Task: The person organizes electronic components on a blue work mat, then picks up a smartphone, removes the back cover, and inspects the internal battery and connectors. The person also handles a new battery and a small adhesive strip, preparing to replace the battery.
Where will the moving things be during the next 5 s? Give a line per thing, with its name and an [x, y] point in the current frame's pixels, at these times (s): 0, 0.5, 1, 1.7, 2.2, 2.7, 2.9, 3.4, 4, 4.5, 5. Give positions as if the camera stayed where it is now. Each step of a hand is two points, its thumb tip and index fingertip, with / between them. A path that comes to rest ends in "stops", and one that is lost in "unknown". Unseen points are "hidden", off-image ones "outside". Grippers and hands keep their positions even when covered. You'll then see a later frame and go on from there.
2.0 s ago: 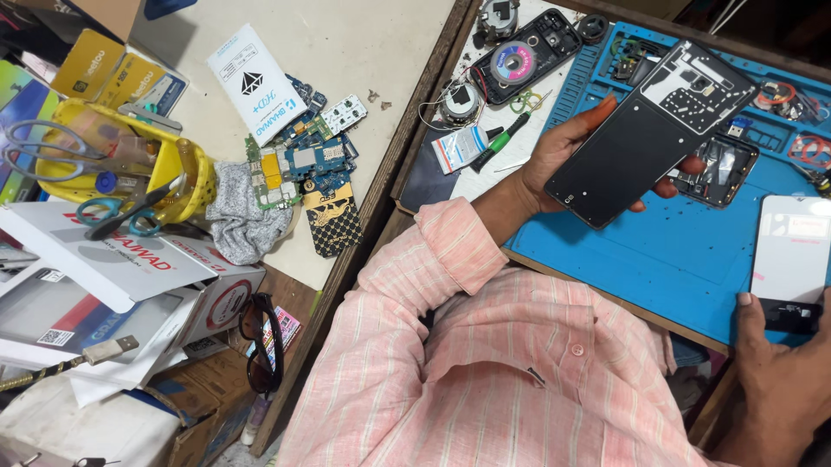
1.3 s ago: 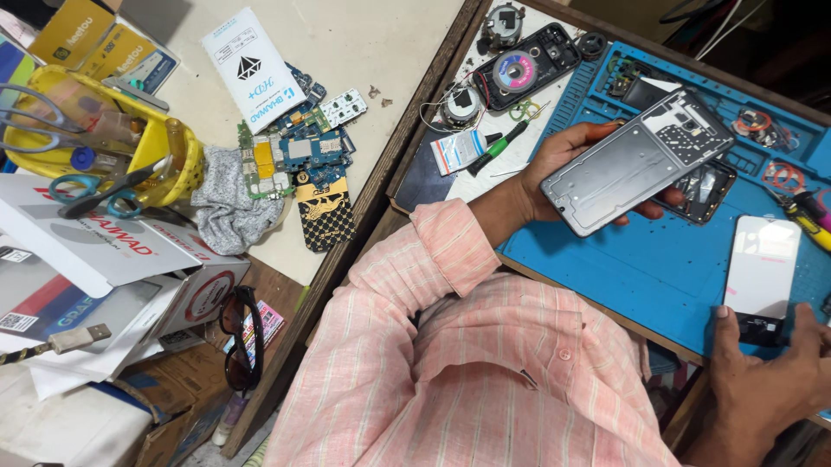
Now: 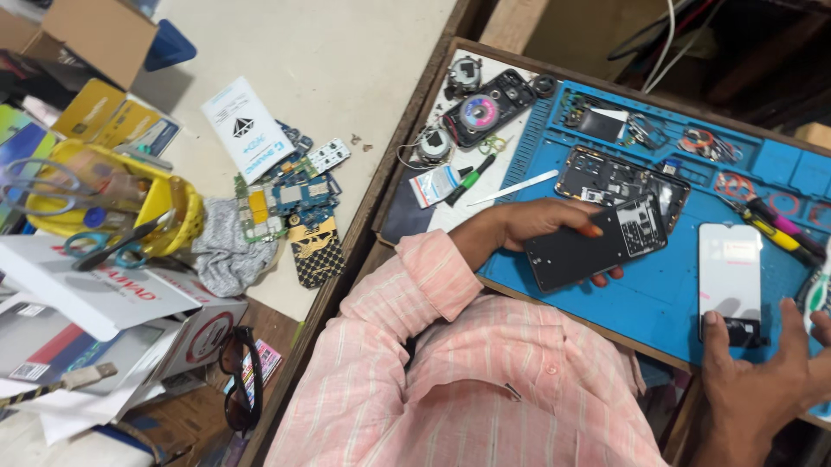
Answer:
black phone mid-frame: [597, 245] [580, 263] [587, 266] [583, 231] [584, 231] [585, 231] [582, 242] [574, 253] [585, 259] stops
red and white surgical blade box: hidden hidden hidden hidden hidden hidden hidden hidden hidden outside [208, 83]
left hand: [598, 230]/[627, 243] [600, 251]/[619, 260] [620, 228]/[638, 253] unknown
right hand: [715, 340]/[776, 330] [615, 286]/[644, 230] [623, 268]/[645, 218] [592, 260]/[620, 221] unknown

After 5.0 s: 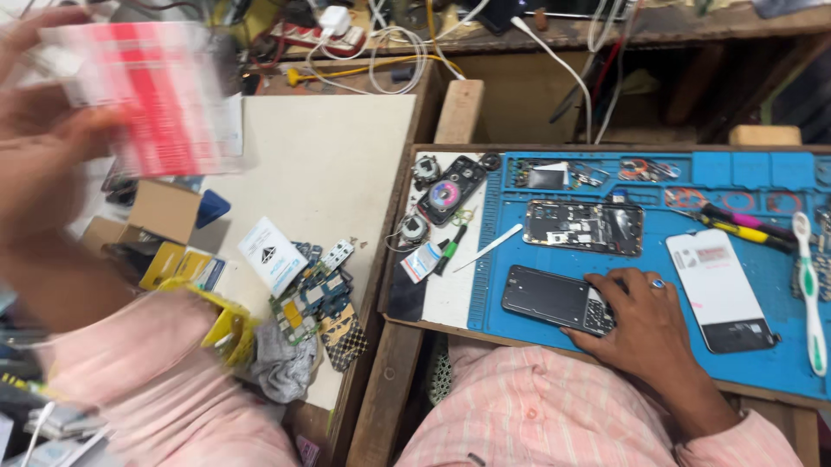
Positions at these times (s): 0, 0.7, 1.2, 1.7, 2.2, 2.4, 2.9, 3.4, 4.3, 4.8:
black phone mid-frame: [558, 301] [555, 298] [553, 297] [599, 320] stops
red and white surgical blade box: [236, 236] [522, 174] [506, 204] [566, 247] [590, 296] [589, 298] [612, 279] [610, 281] [606, 283] [593, 289]
right hand: [571, 334]/[590, 277] [569, 336]/[587, 274] [570, 338]/[584, 275] [585, 320]/[604, 273] [629, 315]/[627, 280] [620, 314]/[635, 279] [627, 293]/[636, 268] [622, 294]/[643, 261] [648, 289]/[662, 269] [622, 312]/[616, 292]

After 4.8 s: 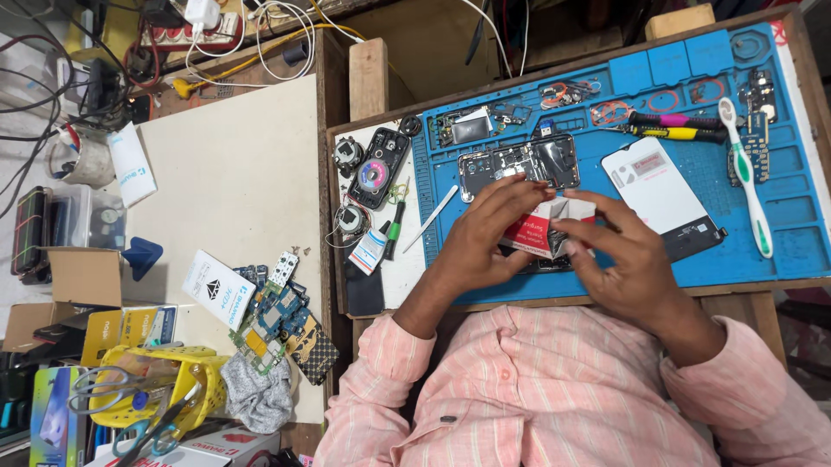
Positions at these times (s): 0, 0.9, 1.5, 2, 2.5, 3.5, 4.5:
foil blade packet: hidden [554, 235] [572, 231] [576, 229] [584, 228] [575, 237] [585, 230]
left hand: [530, 249]/[549, 192] [526, 238]/[535, 187] [535, 252]/[540, 187] [534, 250]/[540, 190] [536, 249]/[548, 193] [533, 257]/[546, 198] [549, 267]/[553, 200]
right hand: [573, 243]/[562, 226] [555, 258]/[561, 239] [586, 232]/[599, 225] [592, 236]/[596, 228] [595, 231]/[600, 214] [591, 244]/[591, 232] [576, 236]/[599, 222]

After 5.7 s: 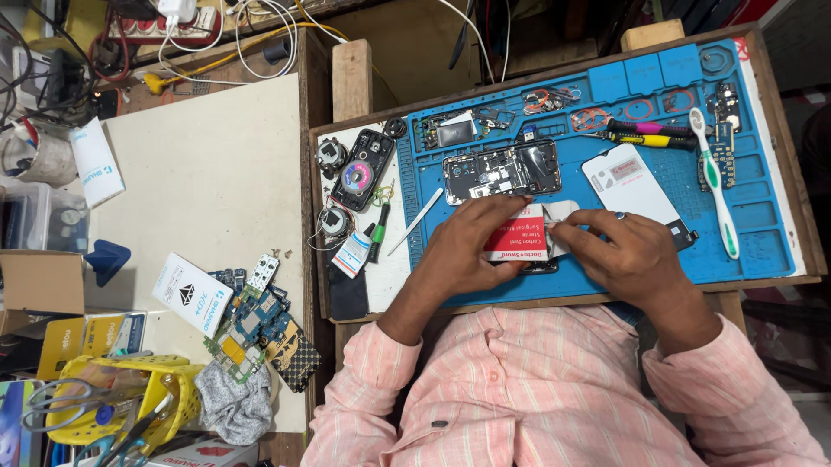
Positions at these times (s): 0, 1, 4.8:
right hand: [569, 241]/[556, 230] [578, 237]/[583, 220] [498, 243]/[481, 215]

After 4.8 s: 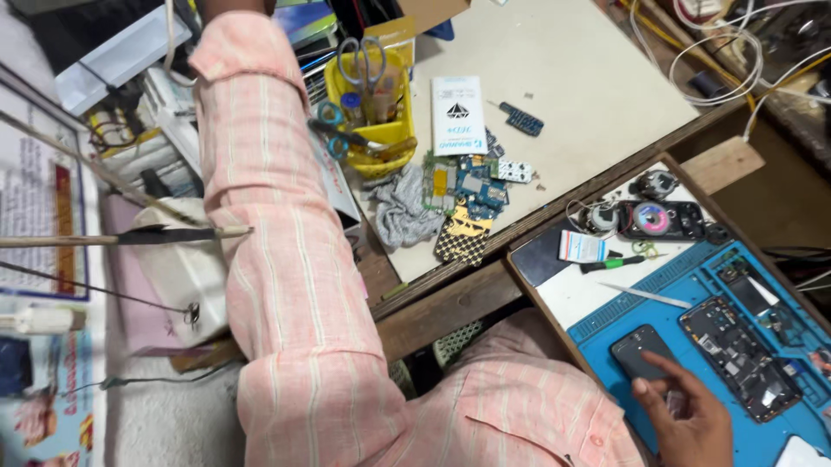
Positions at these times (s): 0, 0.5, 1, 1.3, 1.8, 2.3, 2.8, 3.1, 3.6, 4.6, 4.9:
foil blade packet: hidden hidden hidden hidden outside [746, 441] [751, 432] [766, 444] [758, 446] [753, 445] [748, 441]
white screen guard packet with diamond logo: [458, 115] [458, 115] [458, 115] [458, 115] [450, 155] [453, 141] stops
small dark blue circuit board: [522, 119] [522, 119] [522, 119] [505, 120] [482, 120] [488, 131] stops
right hand: [635, 384]/[649, 355] [654, 394]/[649, 368] [740, 448]/[687, 401] outside/[685, 435] outside/[753, 459] [768, 461]/[775, 456] outside/[781, 464] outside outside outside outside/[781, 466]

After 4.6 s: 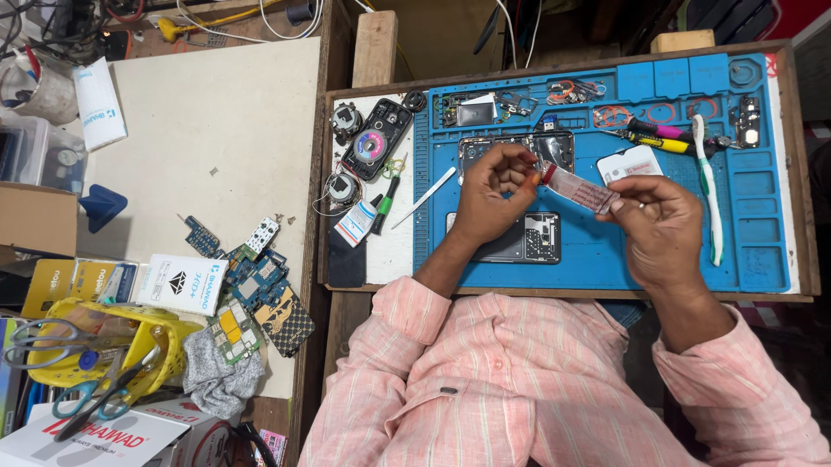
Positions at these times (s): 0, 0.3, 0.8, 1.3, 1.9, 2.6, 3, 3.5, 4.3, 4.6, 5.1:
foil blade packet: [578, 189] [571, 192] [616, 171] [618, 171] [614, 184] [610, 181] [625, 163] [603, 181] [600, 187] [594, 195] [592, 200]
left hand: [537, 180]/[533, 160] [536, 180]/[533, 164] [589, 220]/[594, 199] [591, 214]/[593, 194] [565, 209]/[566, 201] [584, 210]/[574, 186] [590, 212]/[598, 193] [582, 209]/[591, 195] stops
right hand: [613, 201]/[614, 184] [586, 225]/[596, 188] [612, 205]/[627, 198] [603, 209]/[612, 204] [591, 217]/[623, 205] [639, 191]/[659, 182] [603, 205]/[614, 202] [599, 208]/[610, 203] [596, 209]/[605, 207] [592, 212]/[606, 202] [603, 214]/[606, 204]

